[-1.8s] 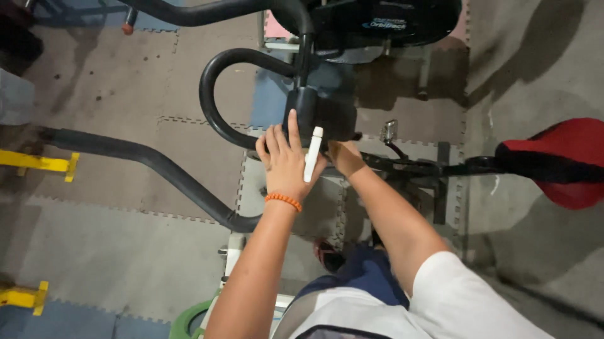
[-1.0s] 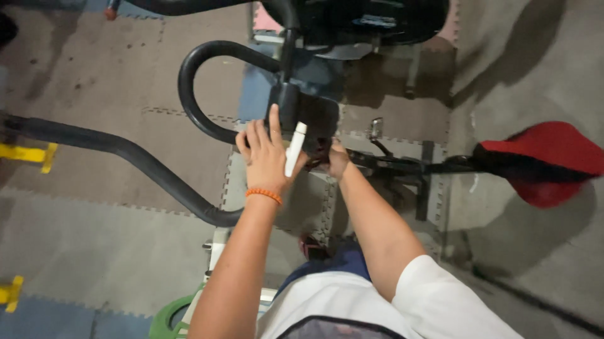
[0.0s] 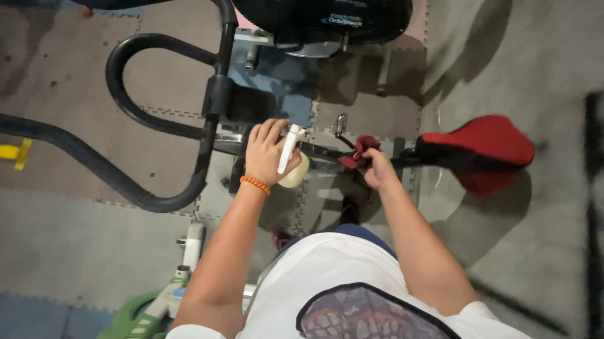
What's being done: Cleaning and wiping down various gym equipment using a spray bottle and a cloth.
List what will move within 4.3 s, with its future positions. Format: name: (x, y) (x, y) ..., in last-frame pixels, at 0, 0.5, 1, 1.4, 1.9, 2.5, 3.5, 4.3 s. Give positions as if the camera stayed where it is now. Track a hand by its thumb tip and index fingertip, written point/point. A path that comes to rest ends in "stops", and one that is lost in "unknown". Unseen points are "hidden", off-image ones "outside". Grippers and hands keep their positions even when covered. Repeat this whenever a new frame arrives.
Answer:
pale yellow spray bottle with white trigger: (292, 160) (301, 133) (304, 131) (289, 81) (278, 98) (277, 89) stops
red and dark cloth: (359, 153) (354, 142) (341, 137) (333, 143) (296, 139) (296, 140) (316, 153) (330, 148)
left hand: (298, 148)/(295, 132) (308, 130)/(304, 111) (311, 123)/(302, 122) (306, 86)/(294, 79) (287, 95)/(273, 95) (289, 91)/(272, 90) stops
right hand: (363, 153)/(364, 146) (359, 142)/(353, 132) (343, 134)/(342, 131) (337, 142)/(330, 138) (293, 132)/(291, 142) (300, 136)/(297, 142) (315, 152)/(319, 158) (329, 148)/(331, 151)

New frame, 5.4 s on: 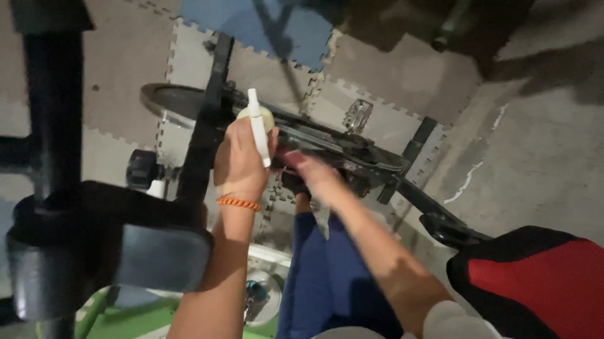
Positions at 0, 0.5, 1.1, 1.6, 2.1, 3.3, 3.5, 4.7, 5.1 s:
pale yellow spray bottle with white trigger: (257, 124) (263, 122) (265, 123) (270, 124) (262, 125) (262, 120) (262, 121) (268, 136) (267, 137)
red and dark cloth: (293, 161) (323, 153) (332, 157) (406, 155) (310, 131) (371, 123) (371, 113) (341, 117) (306, 119)
left hand: (279, 128)/(252, 120) (284, 130)/(260, 120) (284, 129)/(264, 122) (290, 128)/(270, 118) (282, 131)/(262, 123) (281, 128)/(259, 114) (281, 129)/(259, 115) (271, 149)/(275, 130) (274, 151)/(269, 131)
right hand: (297, 152)/(301, 156) (326, 156)/(320, 151) (336, 164)/(337, 158) (398, 163)/(409, 152) (302, 136)/(301, 134) (382, 117)/(381, 104) (355, 118)/(357, 104) (330, 130)/(344, 121) (305, 134)/(304, 127)

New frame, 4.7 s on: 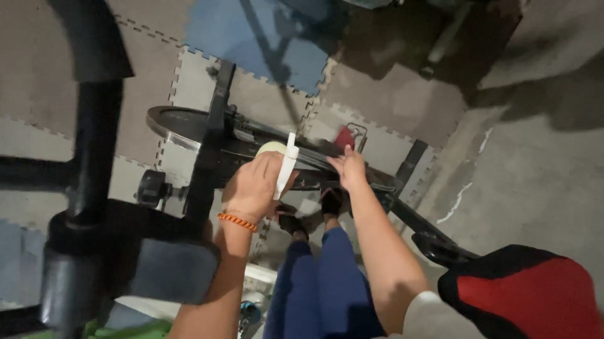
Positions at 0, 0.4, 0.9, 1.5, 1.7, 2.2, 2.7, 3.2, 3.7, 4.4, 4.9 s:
pale yellow spray bottle with white trigger: (281, 160) (281, 161) (273, 165) (279, 166) (276, 169) (264, 176) (264, 181) (361, 67) outside outside outside
red and dark cloth: (343, 141) (313, 144) (307, 151) (309, 171) (307, 174) (298, 189) (301, 148) outside outside hidden outside
left hand: (284, 172)/(288, 154) (287, 174)/(283, 155) (291, 174)/(275, 158) (296, 175)/(280, 159) (291, 179)/(278, 163) (282, 185)/(272, 170) (284, 182)/(265, 167) (379, 72)/(368, 59) outside unknown
right hand: (334, 153)/(346, 145) (313, 157)/(311, 151) (303, 173)/(300, 171) (302, 193)/(304, 187) (304, 199)/(303, 194) (295, 210)/(297, 209) (322, 169)/(316, 151) outside outside unknown

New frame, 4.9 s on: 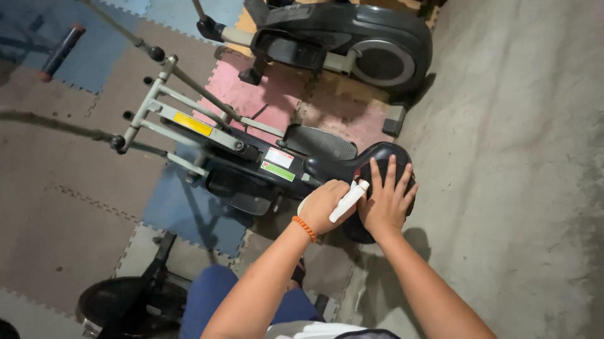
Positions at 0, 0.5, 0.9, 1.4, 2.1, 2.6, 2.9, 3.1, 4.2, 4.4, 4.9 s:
pale yellow spray bottle with white trigger: (343, 205) (343, 201) (341, 200) (344, 197) (342, 197) (324, 210) (316, 211) (315, 219) (317, 196) stops
red and dark cloth: (382, 180) (383, 177) (381, 175) (382, 173) (382, 176) (384, 195) (375, 201) (393, 194) (382, 206) (397, 173) (391, 176)
left hand: (357, 208)/(347, 197) (353, 207)/(348, 192) (353, 204)/(348, 190) (355, 202)/(348, 187) (353, 203)/(346, 194) (326, 220)/(345, 185) (328, 219)/(336, 209) (325, 226)/(321, 217) (338, 195)/(347, 173) (338, 189)/(346, 161) (338, 190)/(349, 159)
right hand: (361, 188)/(374, 159) (361, 183)/(372, 158) (361, 187)/(371, 157) (362, 185)/(372, 154) (366, 179)/(374, 157) (376, 192)/(404, 184) (381, 202)/(402, 188) (399, 194)/(418, 187) (347, 227)/(351, 199) (364, 186)/(380, 161) (366, 190)/(382, 163)

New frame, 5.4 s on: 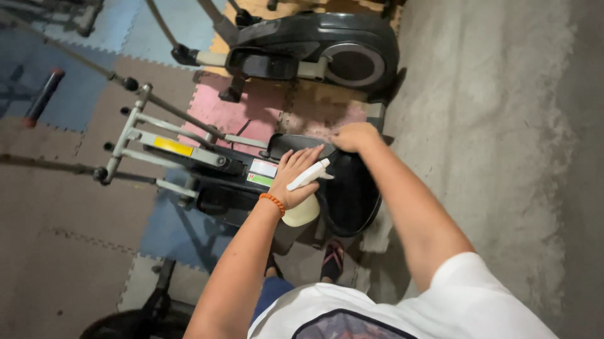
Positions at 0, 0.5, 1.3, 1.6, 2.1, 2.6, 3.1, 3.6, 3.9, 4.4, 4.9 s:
pale yellow spray bottle with white trigger: (304, 198) (309, 204) (307, 202) (310, 203) (309, 203) (308, 205) (309, 202) (307, 200) (295, 200) (261, 222) (250, 234)
red and dark cloth: (366, 167) (363, 161) (377, 153) (370, 201) (371, 156) (364, 133) (385, 177) (356, 228) (365, 218) (333, 167) (331, 157)
left hand: (320, 188)/(322, 148) (324, 201)/(328, 153) (321, 200)/(329, 159) (322, 202)/(332, 159) (320, 204)/(332, 160) (322, 202)/(332, 160) (321, 198)/(332, 157) (323, 196)/(333, 156) (310, 195)/(317, 153) (269, 212)/(254, 174) (254, 227)/(242, 197)
right hand: (328, 135)/(334, 131) (317, 171)/(325, 160) (370, 149)/(391, 145) (346, 198)/(372, 184) (351, 167)/(361, 145) (355, 134)/(363, 131) (385, 158)/(394, 157) (370, 204)/(387, 207) (323, 210)/(346, 193) (298, 175)/(277, 150) (288, 157)/(292, 155)

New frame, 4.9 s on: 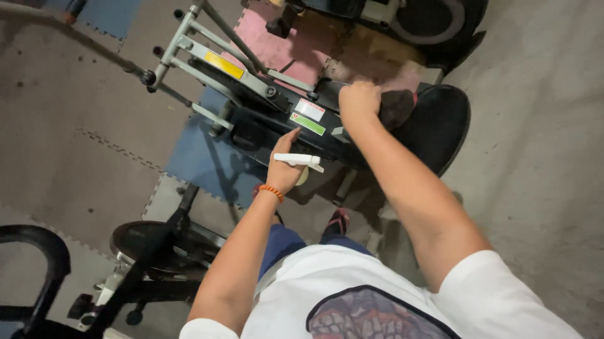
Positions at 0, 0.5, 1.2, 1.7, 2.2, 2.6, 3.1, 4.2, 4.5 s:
pale yellow spray bottle with white trigger: (300, 168) (270, 153) (270, 193) (274, 183) (273, 181) (287, 186) (315, 168) (298, 151) (295, 155)
red and dark cloth: (396, 105) (391, 107) (393, 109) (392, 105) (392, 108) (393, 109) (376, 106) (320, 134) (317, 135)
left hand: (305, 161)/(301, 127) (275, 149)/(281, 137) (274, 184)/(276, 176) (278, 177)/(275, 163) (281, 180)/(276, 162) (292, 178)/(290, 167) (318, 162)/(316, 158) (306, 153)/(305, 143) (302, 154)/(301, 142)
right hand: (350, 97)/(353, 97) (343, 103)/(340, 96) (341, 109)/(341, 98) (337, 108)/(339, 99) unknown

